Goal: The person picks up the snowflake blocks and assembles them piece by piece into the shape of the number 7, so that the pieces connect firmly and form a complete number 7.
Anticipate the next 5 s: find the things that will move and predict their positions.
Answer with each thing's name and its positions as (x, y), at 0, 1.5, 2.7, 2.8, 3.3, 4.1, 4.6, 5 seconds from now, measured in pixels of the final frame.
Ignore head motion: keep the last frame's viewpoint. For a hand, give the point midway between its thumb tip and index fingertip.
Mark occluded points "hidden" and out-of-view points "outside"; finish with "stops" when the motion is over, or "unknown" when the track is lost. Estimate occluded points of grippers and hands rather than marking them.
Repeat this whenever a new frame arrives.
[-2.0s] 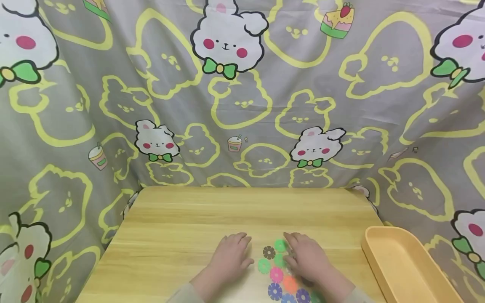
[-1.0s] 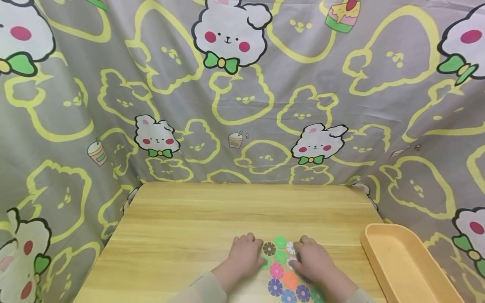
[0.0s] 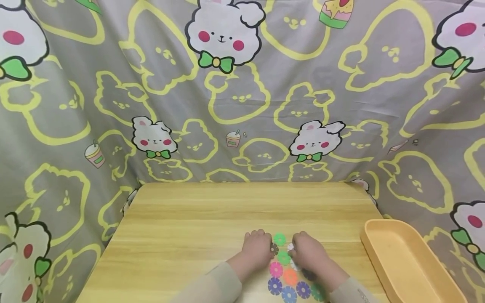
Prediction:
brown snowflake block: (274, 249) (266, 229) (264, 232) (264, 231) (265, 231) (260, 231) hidden hidden
white snowflake block: (290, 247) (275, 228) (275, 230) (275, 230) (275, 230) (270, 230) (264, 227) (261, 227)
left hand: (273, 253) (267, 228) (264, 232) (263, 232) (262, 232) (270, 230) (262, 228) (260, 228)
right hand: (293, 253) (277, 232) (276, 234) (276, 235) (276, 235) (272, 235) (281, 228) (283, 237)

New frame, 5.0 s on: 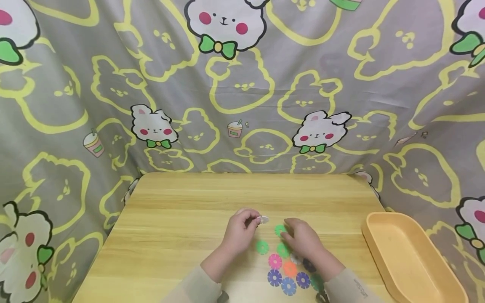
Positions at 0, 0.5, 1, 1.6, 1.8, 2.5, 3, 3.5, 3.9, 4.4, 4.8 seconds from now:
light green snowflake block: (280, 230) (280, 230) (280, 230) (282, 231) (282, 231) (283, 234) (279, 224) (276, 221) stops
right hand: (285, 229) (282, 233) (284, 232) (281, 233) (281, 233) (284, 235) (281, 224) (278, 223) (277, 223) (277, 231) (278, 233)

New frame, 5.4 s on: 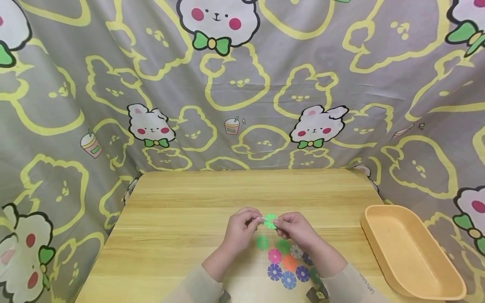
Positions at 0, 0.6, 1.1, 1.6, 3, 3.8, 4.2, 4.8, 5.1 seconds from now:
green snowflake block: (262, 242) (262, 242) (262, 242) (262, 242) (262, 242) (264, 243) (268, 245) (277, 223) (276, 218)
right hand: (276, 230) (275, 231) (273, 230) (291, 214) (264, 243) (264, 247) (267, 247) (280, 224) (280, 220)

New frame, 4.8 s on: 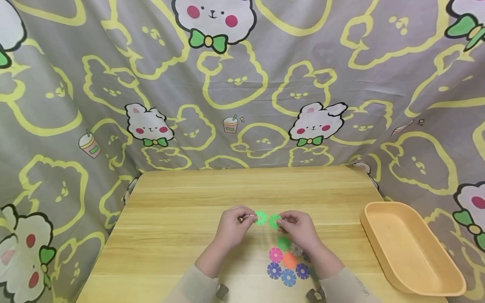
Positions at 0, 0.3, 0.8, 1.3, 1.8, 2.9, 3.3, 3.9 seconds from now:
green snowflake block: (275, 221) (275, 217) (272, 216) (271, 217) (271, 217) (274, 214) (271, 216) (265, 215)
left hand: (257, 218) (257, 218) (258, 218) (259, 219) (259, 220) (249, 202) (266, 218) (262, 217)

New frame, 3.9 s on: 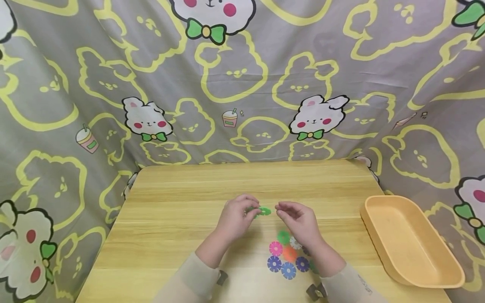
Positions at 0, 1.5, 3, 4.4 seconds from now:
light green snowflake block: (283, 237) (283, 235) (277, 214) (273, 213)
right hand: (278, 210) (281, 238) (281, 212) (279, 212)

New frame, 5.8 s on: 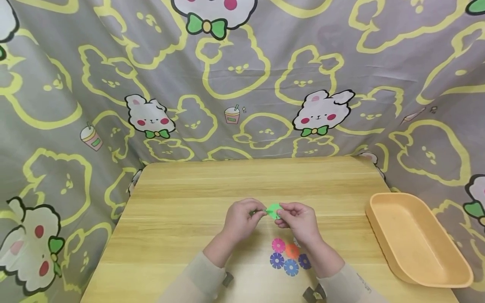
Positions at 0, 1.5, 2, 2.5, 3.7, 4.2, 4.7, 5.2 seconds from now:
light green snowflake block: (274, 211) (268, 207) (266, 207) (266, 207) (266, 206) (268, 208) (268, 204) (267, 204)
dark blue snowflake block: hidden hidden hidden hidden (309, 229) (303, 226) (289, 218) (280, 212)
right hand: (279, 211) (293, 231) (298, 239) (297, 238) (309, 229) (301, 221) (289, 215) (287, 217)

